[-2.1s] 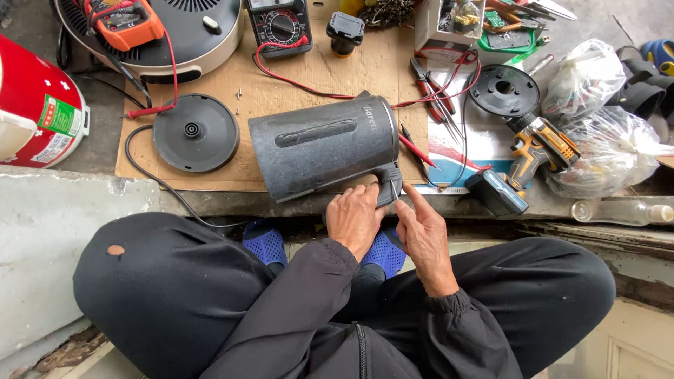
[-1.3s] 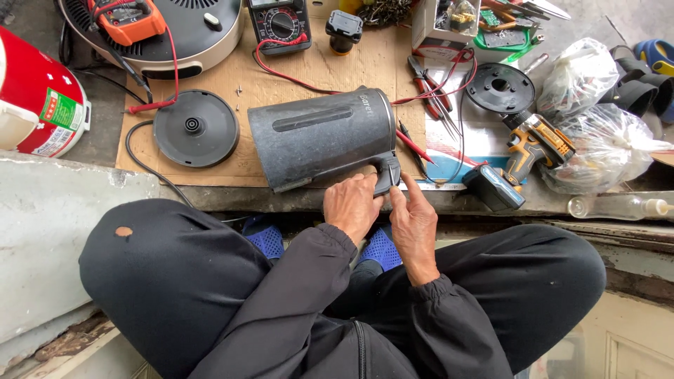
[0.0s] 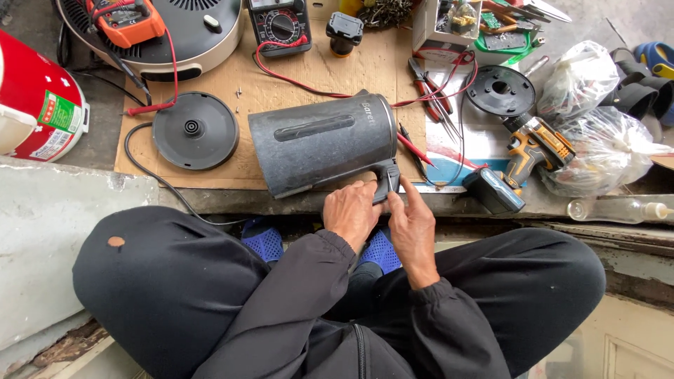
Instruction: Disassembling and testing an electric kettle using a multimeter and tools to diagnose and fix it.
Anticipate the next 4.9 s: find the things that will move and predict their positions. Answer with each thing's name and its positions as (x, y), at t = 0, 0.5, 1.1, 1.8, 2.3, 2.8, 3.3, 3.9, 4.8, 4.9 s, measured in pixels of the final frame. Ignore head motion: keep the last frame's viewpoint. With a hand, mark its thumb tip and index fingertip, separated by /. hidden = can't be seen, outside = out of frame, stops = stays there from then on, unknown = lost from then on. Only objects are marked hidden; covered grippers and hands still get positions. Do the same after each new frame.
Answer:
left hand: (382, 206)/(372, 198) (386, 207)/(373, 201) (381, 206)/(372, 200) (384, 207)/(371, 200) (382, 208)/(372, 198) (382, 208)/(372, 200) (380, 208)/(372, 199) (384, 207)/(370, 202) (307, 190)/(303, 203) (252, 184)/(267, 203)
right hand: (393, 197)/(400, 176) (395, 200)/(401, 180) (392, 199)/(400, 178) (400, 195)/(399, 179) (391, 199)/(396, 177) (393, 198)/(398, 177) (393, 198)/(398, 177) (401, 196)/(400, 179) (398, 162)/(399, 171) (394, 161)/(399, 168)

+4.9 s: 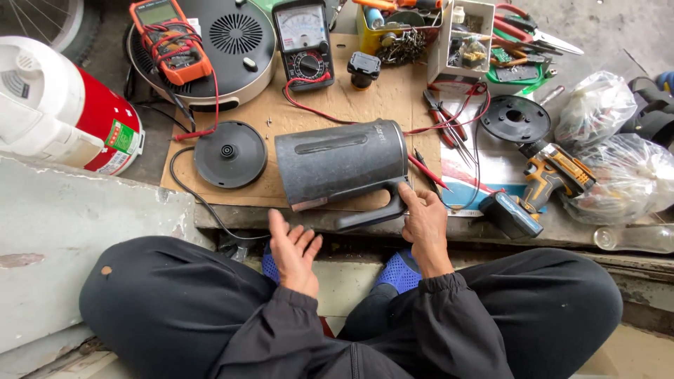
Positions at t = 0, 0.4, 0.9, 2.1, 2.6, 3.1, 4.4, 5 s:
dark grey electric kettle: (342, 164) (348, 162) (297, 128) (302, 108) (306, 107) (305, 106) (322, 96) (322, 98)
left hand: (272, 207)/(286, 223) (293, 188)/(302, 184) (280, 160)/(227, 128) (256, 108)/(259, 123) (262, 106)/(265, 120) (262, 109)/(264, 121) (284, 80)/(274, 106) (284, 83)/(275, 111)
right hand: (404, 186)/(409, 193) (409, 189)/(415, 186) (331, 196)/(330, 203) (332, 192)/(336, 195) (333, 192)/(338, 194) (336, 189)/(338, 195) (330, 192)/(333, 185) (342, 183)/(340, 187)

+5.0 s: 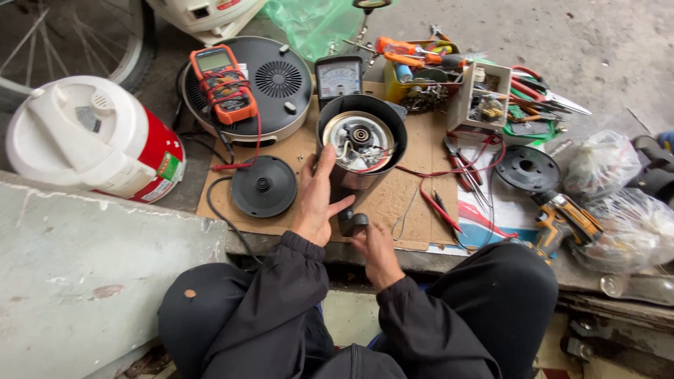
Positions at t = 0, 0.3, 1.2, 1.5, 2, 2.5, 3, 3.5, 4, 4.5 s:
dark grey electric kettle: (359, 147) (361, 148) (379, 232) (378, 231) (376, 236) stops
red multimeter probe: (441, 211) (441, 211) (441, 211) (426, 195) (467, 172) (461, 182) (347, 143) (280, 149) (348, 146) (336, 248)
black multimeter probe: (439, 201) (439, 201) (439, 201) (435, 196) (457, 197) (492, 198) (556, 201) (515, 208) (503, 236) (458, 228)
left hand: (332, 137)/(313, 154) (335, 141)/(315, 152) (343, 259)/(333, 232) (341, 254)/(332, 228) (323, 234)/(311, 213) (443, 187)/(459, 162) (350, 168)/(344, 155) (305, 174)/(237, 129) (355, 156)/(346, 156) (325, 231)/(322, 215)
right hand: (365, 219)/(362, 222) (343, 227)/(355, 200) (418, 295)/(421, 304) (435, 204)/(448, 199) (470, 188)/(471, 183) (473, 185)/(475, 181) (563, 194)/(549, 174) (505, 204)/(524, 191) (525, 209)/(510, 223) (429, 234)/(434, 221)

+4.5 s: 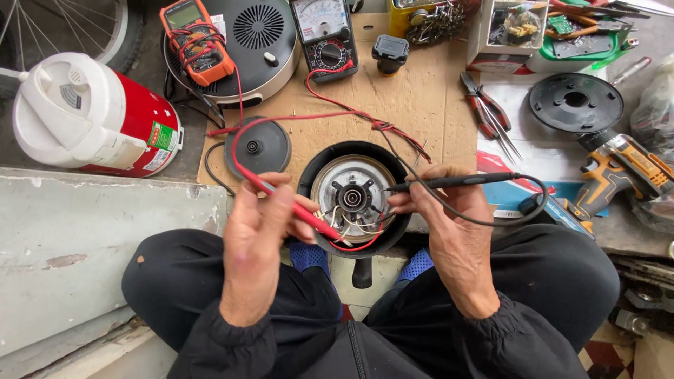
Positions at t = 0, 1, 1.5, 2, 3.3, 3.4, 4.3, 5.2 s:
red multimeter probe: (302, 213) (277, 260) (270, 262) (278, 261) (260, 268) (259, 269) (279, 286) (307, 269)
black multimeter probe: (448, 182) (430, 176) (432, 175) (427, 182) (421, 184) (421, 184) (427, 186) (427, 181)
left hand: (282, 195)/(285, 177) (347, 245)/(333, 237) (345, 246)/(330, 242) (345, 247)/(334, 240) (344, 243)/(337, 249) (344, 243)/(337, 249) (352, 255)/(342, 250) (357, 248)/(341, 245)
right hand: (414, 190)/(421, 175) (412, 178)/(425, 165) (410, 180)/(425, 166) (402, 190)/(417, 174) (384, 185)/(400, 181) (385, 185)/(401, 181) (397, 200)/(409, 188) (397, 195)/(408, 185)

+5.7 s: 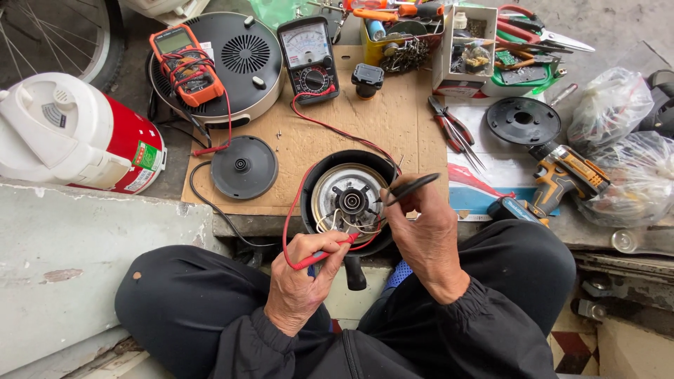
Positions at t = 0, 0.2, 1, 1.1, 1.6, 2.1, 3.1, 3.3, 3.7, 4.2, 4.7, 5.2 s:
dark grey electric kettle: (352, 204) (352, 204) (352, 204) (352, 204) (338, 173) (312, 170) (344, 139) (344, 139) (331, 149) (325, 152) (322, 142) (324, 135)
red multimeter probe: (325, 253) (324, 250) (414, 155) (405, 164) (502, 121) (473, 128) stops
black multimeter probe: (405, 193) (423, 186) (443, 144) (455, 136) (452, 171) (450, 190) stops
left hand: (347, 250)/(333, 247) (345, 248)/(332, 243) (408, 179)/(402, 157) (417, 181)/(405, 145) (376, 199)/(342, 138) (290, 135)/(284, 144) (331, 210)/(321, 205) (335, 222)/(325, 210) (323, 153)/(300, 115) (340, 179)/(304, 106) (340, 171)/(310, 108) (342, 164)/(308, 101)
right hand: (385, 198)/(392, 187) (395, 193)/(405, 181) (421, 148)/(416, 138) (434, 128)/(433, 129) (505, 131)/(517, 137) (389, 202)/(371, 212) (386, 147)/(405, 129) (379, 148)/(400, 128) (363, 161)/(381, 137) (352, 181)/(365, 148) (349, 175)/(360, 141) (351, 167)/(364, 134)

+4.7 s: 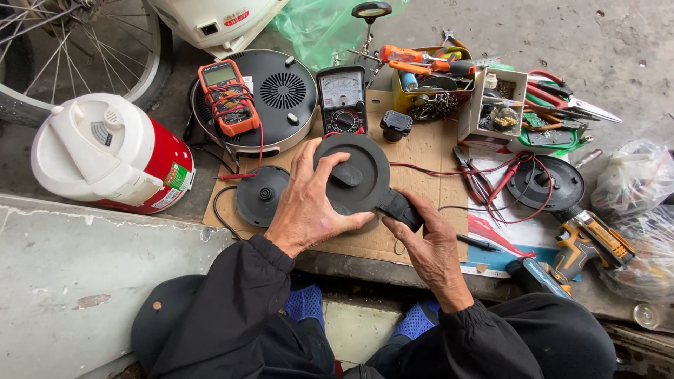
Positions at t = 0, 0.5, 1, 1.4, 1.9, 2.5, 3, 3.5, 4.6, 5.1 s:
dark grey electric kettle: (352, 181) (353, 175) (353, 177) (341, 233) (341, 236) (338, 234) (334, 234) stops
thin metal pry tool: (420, 216) (420, 216) (420, 216) (420, 216) (420, 216) (423, 209) (428, 230) (403, 219) (397, 222) (395, 221)
left hand: (372, 216)/(348, 152) (373, 208)/(345, 144) (374, 207)/(338, 137) (373, 231)/(339, 156) (374, 234)/(350, 170) (374, 230)/(353, 170) stops
right hand: (380, 221)/(394, 188) (382, 212)/(398, 180) (380, 209)/(398, 182) (412, 194)/(400, 208) (405, 205)/(393, 230) (407, 220)/(424, 226) (431, 246)/(437, 251) (413, 233)/(406, 221) (403, 227)/(405, 213) (403, 225)/(403, 213)

